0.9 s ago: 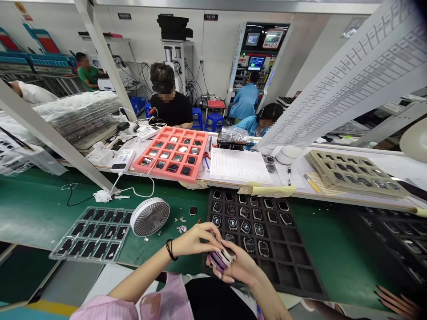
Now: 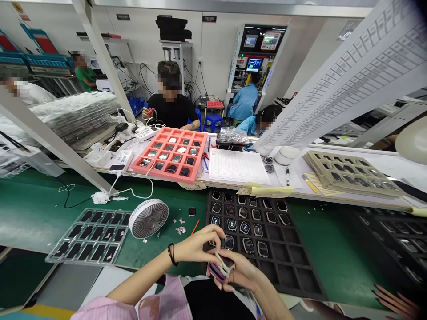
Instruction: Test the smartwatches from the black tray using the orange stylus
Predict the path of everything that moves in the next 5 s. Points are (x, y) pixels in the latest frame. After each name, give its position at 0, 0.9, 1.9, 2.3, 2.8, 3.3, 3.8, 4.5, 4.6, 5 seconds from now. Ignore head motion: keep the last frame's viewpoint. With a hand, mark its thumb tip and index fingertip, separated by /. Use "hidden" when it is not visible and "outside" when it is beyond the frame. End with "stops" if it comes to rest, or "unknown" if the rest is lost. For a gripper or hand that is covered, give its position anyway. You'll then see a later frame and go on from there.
stack of purple and white smartwatches: (222, 267) (225, 233) (225, 246) (235, 240) (236, 242) (233, 246) (234, 243) (235, 239) stops
white smartwatch: hidden hidden hidden (210, 235) (215, 240) (217, 245) (216, 243) stops
left hand: (223, 267)/(220, 254) (220, 240)/(229, 227) (231, 259)/(232, 237) (226, 247)/(221, 229) (219, 241)/(225, 233) (220, 247)/(225, 239) (222, 242)/(224, 235) (224, 238)/(224, 233) (224, 238)/(223, 232) unknown
right hand: (216, 248)/(210, 262) (217, 233)/(221, 214) (221, 250)/(219, 239) (228, 239)/(224, 232) (229, 239)/(229, 235) (228, 243)/(228, 241) (229, 241)/(228, 238) stops

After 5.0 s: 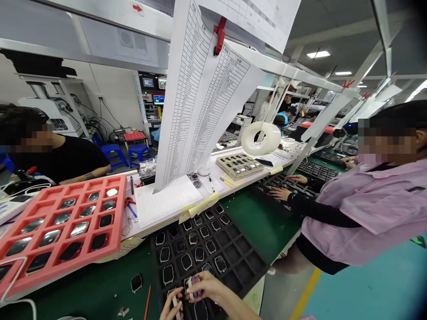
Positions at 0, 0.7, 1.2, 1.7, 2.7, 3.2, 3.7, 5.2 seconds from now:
stack of purple and white smartwatches: (194, 287) (195, 288) (245, 266) (254, 248) (239, 238) hidden hidden hidden
white smartwatch: (178, 307) (178, 306) (205, 273) (213, 261) (224, 242) stops
right hand: (187, 293)/(191, 288) (189, 294)/(191, 287) (240, 263)/(236, 260) (250, 244)/(244, 243) (238, 224)/(231, 230) (235, 225)/(230, 222) (240, 244)/(234, 237) (235, 231)/(230, 231)

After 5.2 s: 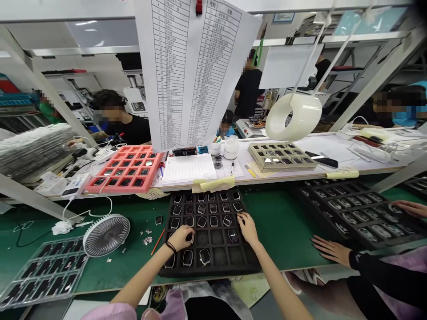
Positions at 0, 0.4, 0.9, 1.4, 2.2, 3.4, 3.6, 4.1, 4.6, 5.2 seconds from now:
stack of white smartwatches: (189, 236) (187, 239) (174, 241) (172, 243) (161, 253) (167, 231) (163, 229) (161, 232) (153, 234) (151, 237)
left hand: (188, 242)/(195, 235) (183, 245)/(193, 237) (168, 247)/(177, 238) (170, 251)/(178, 237) (160, 260)/(166, 240) (160, 226)/(164, 227) (157, 226)/(160, 228) (154, 228)/(157, 230) (148, 231)/(151, 232) (144, 234)/(158, 233)
right hand: (241, 216)/(237, 215) (248, 223)/(242, 220) (251, 230)/(246, 224) (195, 239)/(194, 234) (157, 246)/(161, 240) (168, 223)/(167, 218) (165, 223)/(166, 216) (161, 227)/(163, 219) (149, 229)/(152, 222) (150, 229)/(152, 221)

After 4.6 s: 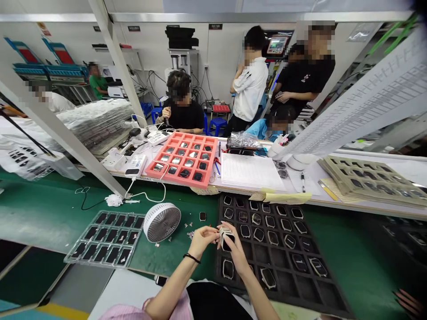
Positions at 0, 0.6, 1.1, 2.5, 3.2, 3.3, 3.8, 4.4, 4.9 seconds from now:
stack of white smartwatches: (227, 239) (226, 242) (231, 239) (236, 244) (233, 253) (233, 252) (226, 256) stops
left hand: (222, 235)/(218, 234) (218, 237)/(225, 237) (200, 223)/(198, 222) (230, 250)/(232, 254) (230, 260)/(226, 258) (229, 258)/(226, 257) (224, 266)/(220, 253) (197, 233)/(195, 230) (198, 235)/(196, 231)
right hand: (226, 234)/(223, 224) (230, 235)/(223, 223) (234, 230)/(230, 221) (233, 230)/(223, 231) (230, 238)/(223, 250) (230, 237)/(224, 248) (224, 241)/(219, 253) (225, 245)/(217, 237) (225, 244)/(217, 239)

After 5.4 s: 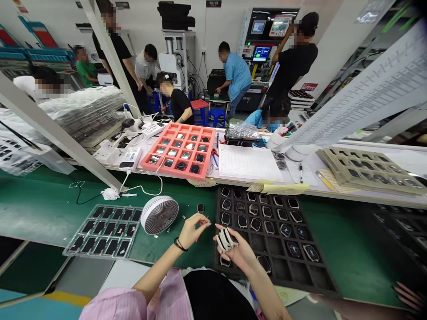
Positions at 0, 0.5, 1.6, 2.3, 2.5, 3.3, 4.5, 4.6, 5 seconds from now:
stack of white smartwatches: (226, 239) (228, 241) (225, 259) (230, 248) (230, 247) (230, 255) (229, 235) (230, 237) (232, 246)
left hand: (208, 225)/(208, 225) (221, 241)/(224, 242) (214, 246)/(211, 235) (194, 217)/(192, 215) (209, 224)/(212, 224) (226, 248)/(230, 251) (222, 243)/(234, 222) (224, 244)/(234, 224) (234, 258)/(238, 236)
right hand: (226, 228)/(215, 225) (227, 228)/(218, 231) (223, 245)/(215, 241) (231, 235)/(219, 230) (231, 233)/(219, 230) (226, 236)/(219, 249) (223, 236)/(228, 217) (224, 238)/(228, 218) (230, 245)/(228, 239)

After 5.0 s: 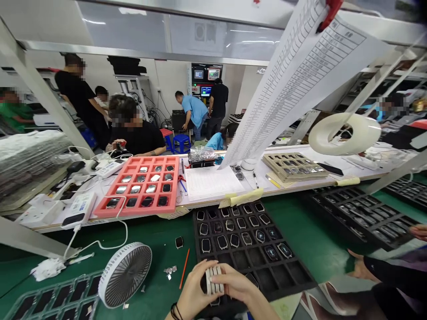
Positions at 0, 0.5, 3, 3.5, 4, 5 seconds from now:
stack of white smartwatches: (214, 280) (221, 267) hidden hidden (227, 268) (233, 262)
white smartwatch: hidden (194, 270) (211, 269) (211, 268) (210, 264) (216, 262)
left hand: (219, 294)/(218, 264) (212, 277)/(204, 257) (213, 267)/(215, 263) (215, 269)/(216, 262) (214, 265)/(217, 261) (216, 272)/(221, 258)
right hand: (210, 280)/(208, 273) (216, 266)/(212, 261) unknown

